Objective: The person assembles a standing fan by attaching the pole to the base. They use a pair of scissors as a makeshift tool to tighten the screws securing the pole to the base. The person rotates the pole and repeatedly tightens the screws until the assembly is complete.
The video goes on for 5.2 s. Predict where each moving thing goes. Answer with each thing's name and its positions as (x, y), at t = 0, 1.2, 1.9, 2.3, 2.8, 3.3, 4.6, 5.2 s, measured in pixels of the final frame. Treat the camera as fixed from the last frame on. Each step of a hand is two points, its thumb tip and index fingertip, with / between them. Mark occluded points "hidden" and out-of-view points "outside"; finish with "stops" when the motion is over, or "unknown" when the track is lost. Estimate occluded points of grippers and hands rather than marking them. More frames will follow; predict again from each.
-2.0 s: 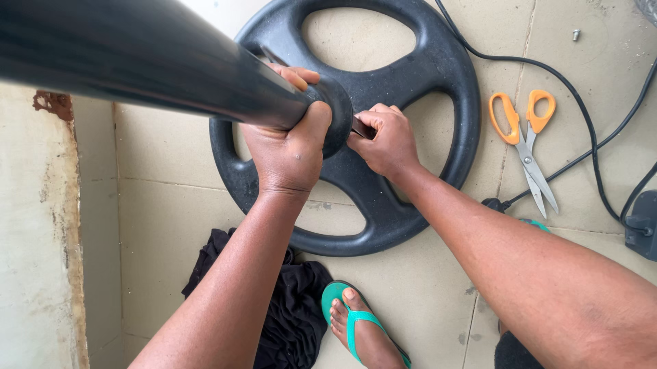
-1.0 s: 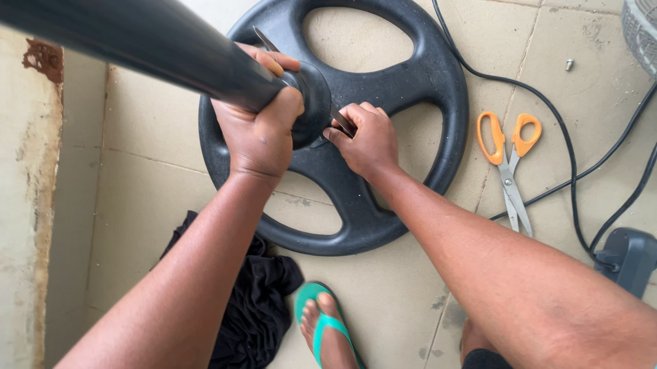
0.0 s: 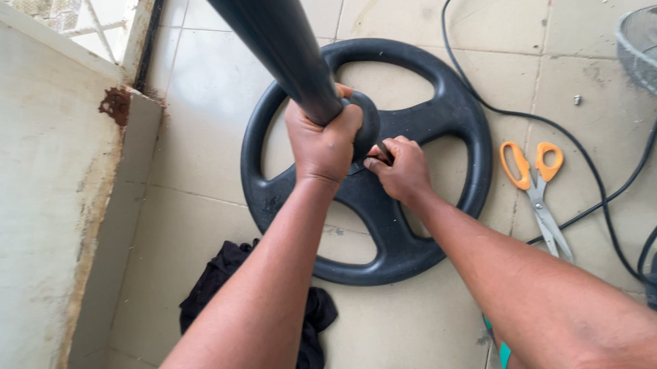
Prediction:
black fan pole: (282, 46) (308, 84) (257, 74) (207, 83) (228, 102) (210, 106) (329, 84) (328, 100)
red-handled knife: (384, 153) (406, 158) (541, 199) (536, 176) stops
left hand: (352, 112)/(346, 96) (349, 101)/(340, 90) (355, 115)/(339, 99) (354, 116)/(336, 102) (360, 121)/(343, 103) (355, 122)/(340, 105) (346, 133)/(360, 105) (367, 163)/(315, 109)
right hand: (367, 163)/(375, 160) (398, 164)/(399, 148) (505, 203)/(505, 180) (515, 175)/(518, 154) (565, 86)/(578, 75) (554, 90)/(554, 90) (425, 179)/(425, 172) (388, 178)/(387, 151)

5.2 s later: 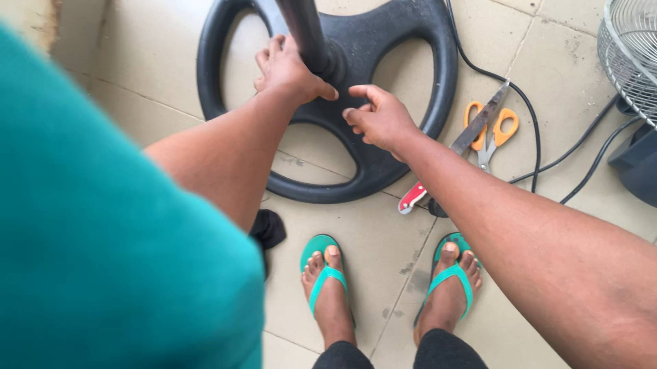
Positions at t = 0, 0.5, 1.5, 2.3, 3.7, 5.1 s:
black fan pole: (303, 26) (296, 27) (328, 65) (327, 66) stops
black plastic pole collar: (328, 64) (324, 56) (349, 14) stops
small silver screw: hidden (346, 92) (343, 76) (343, 75) hidden hidden
left hand: (328, 99)/(289, 33) (327, 83)/(296, 40) outside outside/(313, 3) outside/(312, 7) outside
right hand: (343, 114)/(348, 92) (344, 93)/(346, 97) (349, 77)/(345, 73) (346, 81)/(345, 76) (344, 76)/(344, 73) (340, 80)/(349, 82)

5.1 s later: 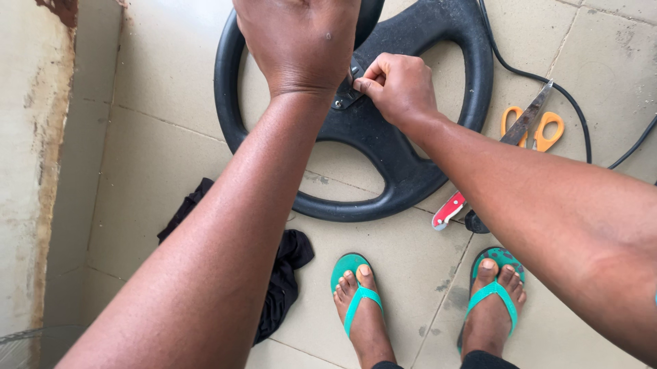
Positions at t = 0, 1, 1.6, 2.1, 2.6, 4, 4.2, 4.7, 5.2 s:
black fan pole: (347, 80) (347, 69) (356, 65) (348, 67) outside outside outside outside (356, 70)
black plastic pole collar: (369, 16) (357, 18) (353, 21) (346, 20) (374, 34) (367, 37) (368, 36) (369, 37) (370, 29)
orange-handled scissors: (531, 138) (531, 138) (523, 158) (563, 150) outside (443, 37) (441, 46) (444, 100) (426, 93)
left hand: outside/(326, 1) outside outside outside (378, 3)/outside outside outside outside outside
right hand: (359, 84)/(369, 84) (390, 95)/(396, 99) (503, 173)/(536, 157) (522, 147)/(528, 142) (512, 0)/outside (396, 56)/(403, 46) (396, 71)/(401, 63) (432, 109)/(426, 99) (425, 100)/(416, 90)

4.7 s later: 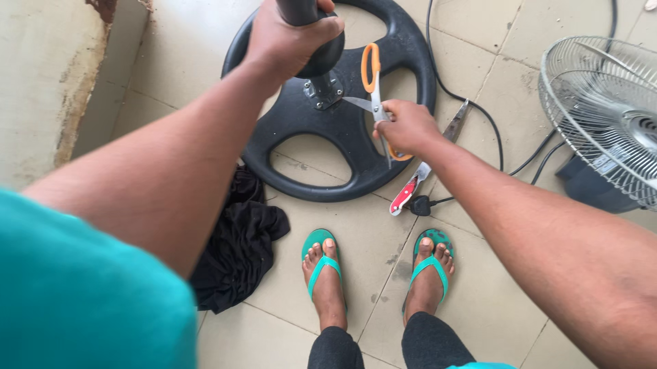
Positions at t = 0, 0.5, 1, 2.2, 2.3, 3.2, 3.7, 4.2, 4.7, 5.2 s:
black fan pole: (298, 10) (312, 77) (312, 79) (314, 83) (314, 82) (322, 67) (320, 61) (319, 59) (312, 70) (313, 78)
black plastic pole collar: (324, 53) (325, 47) (327, 44) (332, 48) (331, 47) (331, 28) (332, 21) (332, 21) (321, 36) (320, 46)
orange-handled scissors: (378, 108) (365, 100) (359, 97) (349, 74) (356, 76) (365, 76) (363, 67) (361, 66) (359, 75) (349, 90)
left hand: (340, 23)/(327, 13) (335, 20)/(327, 18) (338, 16)/(332, 18) (339, 18)/(332, 23) (338, 18)/(333, 22) outside/(327, 15) (339, 3)/(324, 16) (339, 8)/(324, 16) (320, 27)/(309, 26) (325, 38)/(315, 34)
right hand: (379, 124)/(376, 116) (374, 116)/(368, 107) (365, 112)/(364, 111) (375, 80)/(358, 60) (367, 71)/(364, 63) (395, 46)/(404, 33) (401, 51)/(410, 41) (401, 46)/(413, 34) (399, 67)/(386, 54) (395, 81)/(347, 82)

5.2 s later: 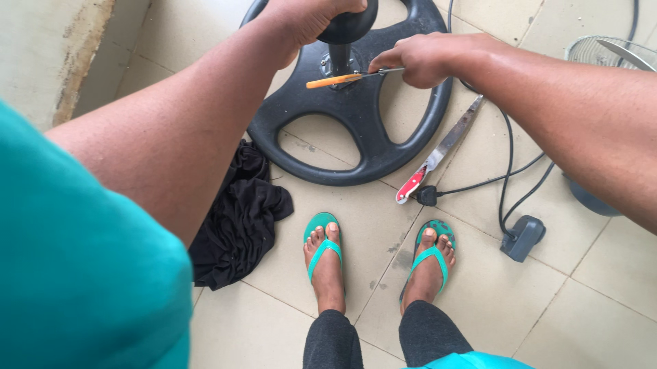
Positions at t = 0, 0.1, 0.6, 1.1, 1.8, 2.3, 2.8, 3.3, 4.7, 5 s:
black fan pole: (340, 57) (339, 59) (339, 60) (338, 57) (341, 56) (339, 59) (340, 56) (338, 58) (336, 53) outside
orange-handled scissors: (378, 72) (376, 74) (388, 60) (393, 64) (398, 69) (405, 50) (392, 48) (387, 46) (440, 118) (439, 130)
left hand: (359, 14)/(346, 11) (360, 16)/(347, 12) (362, 15)/(347, 16) (360, 17)/(347, 15) (363, 8)/(343, 14) (361, 15)/(348, 17) (363, 11)/(346, 15) (362, 15)/(350, 19) outside outside
right hand: (422, 70)/(371, 67) (419, 70)/(373, 71) (391, 51)/(390, 42) (402, 66)/(435, 5) (406, 80)/(396, 54) (422, 24)/(419, 12) (414, 0)/(418, 18) (409, 37)/(411, 5) (444, 121)/(440, 113) (436, 129)/(435, 116)

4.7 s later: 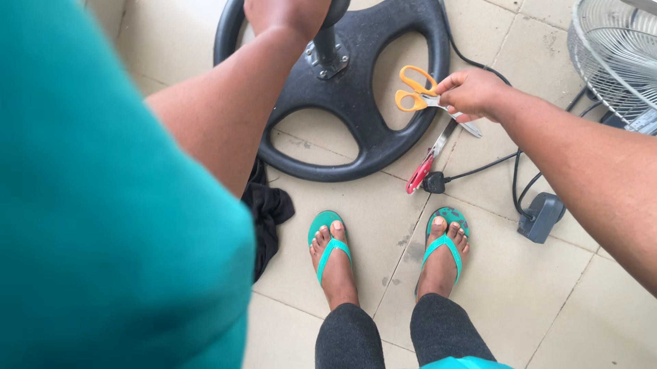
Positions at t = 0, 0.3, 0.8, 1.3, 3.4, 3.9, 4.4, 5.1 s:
black fan pole: (324, 45) outside outside outside hidden hidden (358, 58) hidden
round black fan base: (331, 68) (331, 68) (331, 68) (331, 68) hidden hidden (360, 83) hidden
orange-handled scissors: (435, 100) (435, 112) (412, 101) (424, 107) (399, 76) (394, 76) (396, 73) (404, 78)
right hand: (439, 103)/(434, 95) (432, 112)/(430, 99) (399, 120)/(423, 93) (416, 118)/(426, 109) (418, 78)/(413, 64) (404, 71)/(412, 27) (430, 29)/(418, 24) (440, 43)/(434, 44)

